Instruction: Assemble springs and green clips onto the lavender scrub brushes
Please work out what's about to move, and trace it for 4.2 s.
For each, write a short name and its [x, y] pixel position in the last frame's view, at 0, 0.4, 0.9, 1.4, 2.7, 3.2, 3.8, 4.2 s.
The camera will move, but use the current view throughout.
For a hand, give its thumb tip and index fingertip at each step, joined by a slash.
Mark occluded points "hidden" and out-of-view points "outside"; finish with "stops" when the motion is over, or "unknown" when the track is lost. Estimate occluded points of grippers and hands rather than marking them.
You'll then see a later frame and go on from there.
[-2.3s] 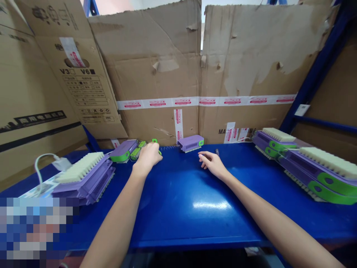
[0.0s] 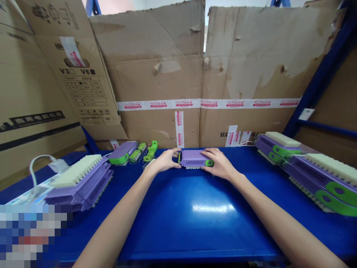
cream roller with green ends: [151, 165] [151, 165] [151, 165] [151, 165] [168, 152] [172, 156] [179, 161] [179, 161]
clear plastic cap: hidden hidden hidden hidden [167, 154] [170, 163] hidden hidden
left hand: [181, 168]/[183, 150] [179, 172]/[182, 153] [182, 162]/[181, 155] [182, 161]/[184, 153] [165, 148]/[167, 149] [160, 149]/[158, 151] [183, 159]/[180, 155] [184, 157]/[179, 153]

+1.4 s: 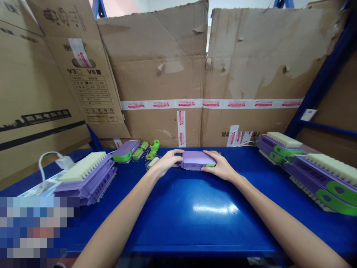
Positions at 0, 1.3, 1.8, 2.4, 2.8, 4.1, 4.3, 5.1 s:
cream roller with green ends: [152, 162] [170, 151] [174, 154] [181, 159] [181, 159] [181, 163] [179, 163] [180, 154]
clear plastic cap: hidden [169, 152] [172, 161] hidden hidden hidden hidden hidden
left hand: [184, 159]/[186, 151] [167, 146]/[169, 147] [162, 147]/[161, 149] [185, 157]/[182, 153] [186, 155]/[181, 152] [185, 163]/[181, 155] [183, 163]/[180, 156] [182, 146]/[188, 149]
right hand: [202, 168]/[202, 150] [205, 166]/[205, 149] [206, 165]/[205, 147] [202, 167]/[204, 151] [206, 161]/[207, 153] [206, 162]/[206, 154] [205, 163]/[205, 156] [207, 160]/[204, 151]

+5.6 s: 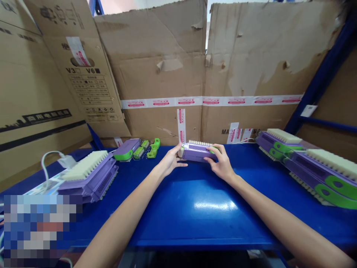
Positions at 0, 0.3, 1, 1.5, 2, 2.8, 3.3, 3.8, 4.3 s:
lavender scrub brush with green end: [199, 152] [201, 150] [208, 146] [201, 151] [200, 156] [198, 155] [195, 159] [193, 166] [183, 164]
cream roller with green ends: [181, 150] [184, 149] [193, 139] [186, 143] [183, 150] hidden hidden hidden hidden
clear plastic cap: hidden hidden [172, 157] [176, 152] [179, 150] [180, 153] hidden hidden hidden
left hand: [181, 142]/[189, 147] [185, 143]/[190, 144] [171, 146]/[168, 149] [179, 157]/[173, 147] [182, 150]/[178, 141] [183, 158]/[184, 148] [176, 156]/[183, 150] [202, 165]/[189, 154] [188, 171]/[180, 151]
right hand: [207, 157]/[206, 149] [209, 156]/[208, 149] [215, 149]/[216, 143] [208, 153]/[208, 147] [206, 156]/[205, 150] [204, 161]/[203, 149] [204, 159]/[205, 146] [206, 155]/[203, 152] [204, 157]/[201, 152]

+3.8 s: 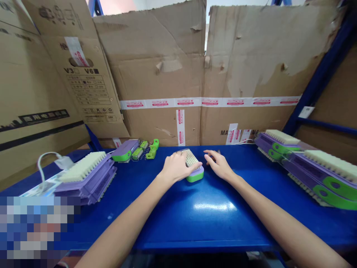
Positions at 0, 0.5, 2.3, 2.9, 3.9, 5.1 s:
lavender scrub brush with green end: [192, 167] [182, 164] [122, 143] stops
lavender scrub brush with cream bristles: [86, 174] [86, 174] [86, 176] [184, 164] [194, 163] [193, 163]
left hand: [201, 165]/[188, 154] [187, 172]/[179, 152] [106, 161]/[95, 151] [187, 173]/[190, 152] [191, 165]/[186, 155] [189, 165]/[185, 155]
right hand: [205, 156]/[202, 153] [203, 157]/[200, 152] [203, 159]/[200, 153] [204, 156]/[202, 150] [202, 163]/[202, 149] [202, 163]/[202, 149]

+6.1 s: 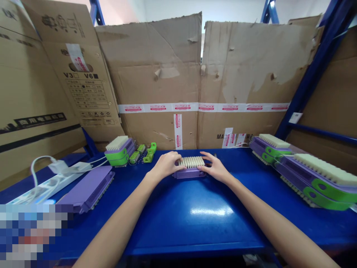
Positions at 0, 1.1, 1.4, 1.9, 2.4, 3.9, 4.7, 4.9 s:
left hand: [185, 168]/[181, 163] [186, 167]/[178, 167] [184, 162]/[174, 165] [147, 158]/[150, 158] [145, 158]/[149, 158] [143, 158]/[149, 158] [135, 159]/[138, 157] [135, 157]/[136, 156]

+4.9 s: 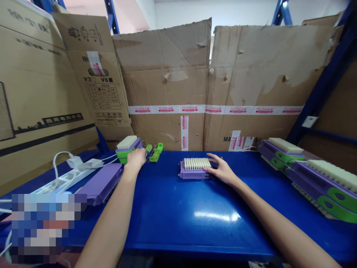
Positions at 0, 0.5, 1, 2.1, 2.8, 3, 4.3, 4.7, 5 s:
green clip with metal spring: [145, 155] [145, 155] [145, 154] [148, 154] [149, 154] [149, 153] [148, 148] stops
left hand: [143, 156]/[144, 155] [141, 159]/[142, 156] [141, 157]/[142, 156] [144, 157]/[146, 155] [144, 158]/[147, 156] [144, 157]/[147, 155] [148, 148]/[148, 145] [150, 147]/[150, 147] [147, 144]/[148, 142]

